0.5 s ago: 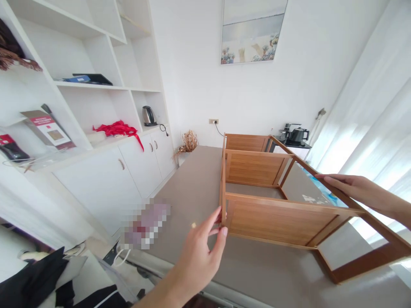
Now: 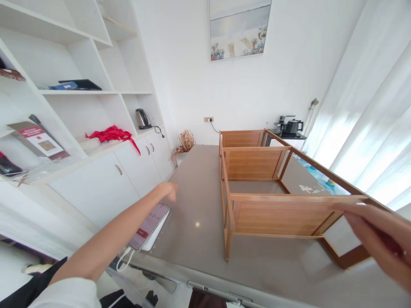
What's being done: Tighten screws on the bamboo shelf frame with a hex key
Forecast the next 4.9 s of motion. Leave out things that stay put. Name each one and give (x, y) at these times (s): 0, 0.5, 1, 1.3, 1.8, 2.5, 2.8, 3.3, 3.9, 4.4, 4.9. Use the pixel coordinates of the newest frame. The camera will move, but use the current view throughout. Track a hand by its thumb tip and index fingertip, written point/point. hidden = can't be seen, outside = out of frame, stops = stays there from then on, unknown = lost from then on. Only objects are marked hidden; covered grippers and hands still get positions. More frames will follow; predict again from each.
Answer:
bamboo shelf frame: (263, 181) (263, 181) (263, 181) (263, 181) (265, 176) (245, 175) (239, 176) (234, 171) stops
small metal screw: hidden hidden hidden hidden hidden hidden hidden hidden hidden (336, 172) (336, 183)

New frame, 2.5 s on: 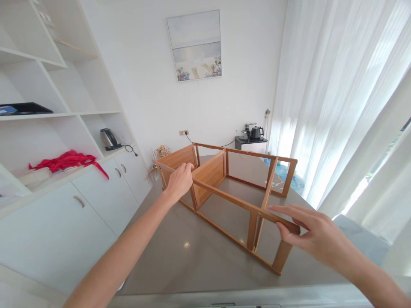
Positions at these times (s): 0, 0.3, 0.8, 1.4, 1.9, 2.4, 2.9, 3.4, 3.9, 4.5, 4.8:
bamboo shelf frame: (213, 181) (208, 183) (206, 180) stops
small metal screw: hidden hidden hidden hidden (275, 167) (278, 175) (283, 174) (273, 178) stops
left hand: (189, 171)/(193, 168) (191, 176)/(196, 174) (198, 178)/(201, 175) (259, 169)/(257, 168) (272, 170)/(273, 170) (274, 176)/(281, 176) (269, 173)/(270, 166) (268, 177)/(271, 174) stops
right hand: (281, 219)/(270, 212) (290, 197)/(285, 197) (287, 178)/(290, 177) (290, 182)/(290, 176) (285, 181)/(293, 173) (281, 184)/(280, 175) (284, 180)/(285, 175) (277, 184)/(275, 178) stops

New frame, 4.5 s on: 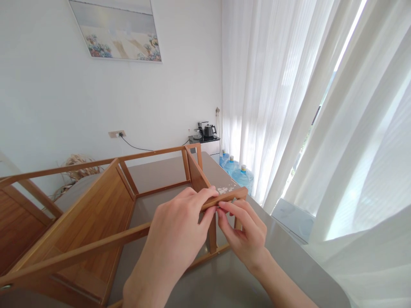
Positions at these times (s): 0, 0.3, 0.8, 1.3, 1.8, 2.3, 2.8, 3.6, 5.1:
metal hex key: hidden hidden hidden hidden hidden hidden (232, 216) (223, 213) (222, 212)
left hand: (209, 205)/(217, 193) (208, 206)/(217, 197) (208, 207)/(217, 195) (209, 207)/(220, 196) (210, 208)/(217, 206) (211, 208)/(223, 206) (212, 208)/(222, 207) stops
right hand: (223, 211)/(220, 206) (222, 211)/(220, 206) (223, 211)/(220, 208) (223, 211)/(220, 208) (225, 211)/(221, 205) (240, 209)/(249, 201) (232, 217)/(233, 220) (225, 218)/(227, 221) (219, 221)/(223, 229)

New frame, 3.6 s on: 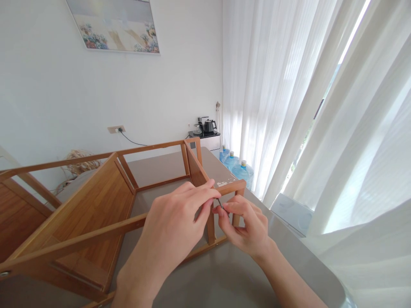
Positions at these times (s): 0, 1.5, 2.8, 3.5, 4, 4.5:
left hand: (207, 199)/(219, 198) (207, 199)/(219, 201) (206, 197)/(216, 185) (206, 197)/(213, 184) (208, 198)/(214, 204) (208, 197)/(214, 200)
right hand: (223, 210)/(224, 212) (217, 213)/(221, 221) (224, 207)/(222, 203) stops

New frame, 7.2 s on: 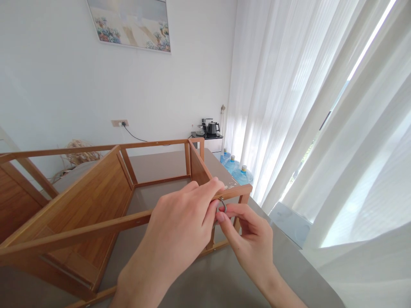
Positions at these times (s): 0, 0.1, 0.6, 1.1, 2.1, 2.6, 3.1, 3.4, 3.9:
right hand: (221, 214)/(220, 214) (225, 214)/(222, 214) (238, 205)/(229, 201) (238, 208)/(228, 202) (224, 216)/(223, 213) (236, 207)/(229, 203) (236, 207)/(227, 206) (235, 207)/(225, 205) (233, 210)/(224, 203)

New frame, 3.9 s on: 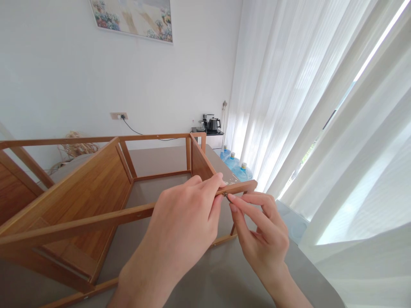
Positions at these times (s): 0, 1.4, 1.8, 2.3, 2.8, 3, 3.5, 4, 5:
right hand: (238, 206)/(231, 198) (244, 206)/(240, 200) (242, 204)/(237, 202) (243, 204)/(237, 204) (243, 202)/(234, 203) (242, 205)/(236, 201) (227, 208)/(230, 206) (235, 208)/(233, 204) (243, 204)/(235, 201)

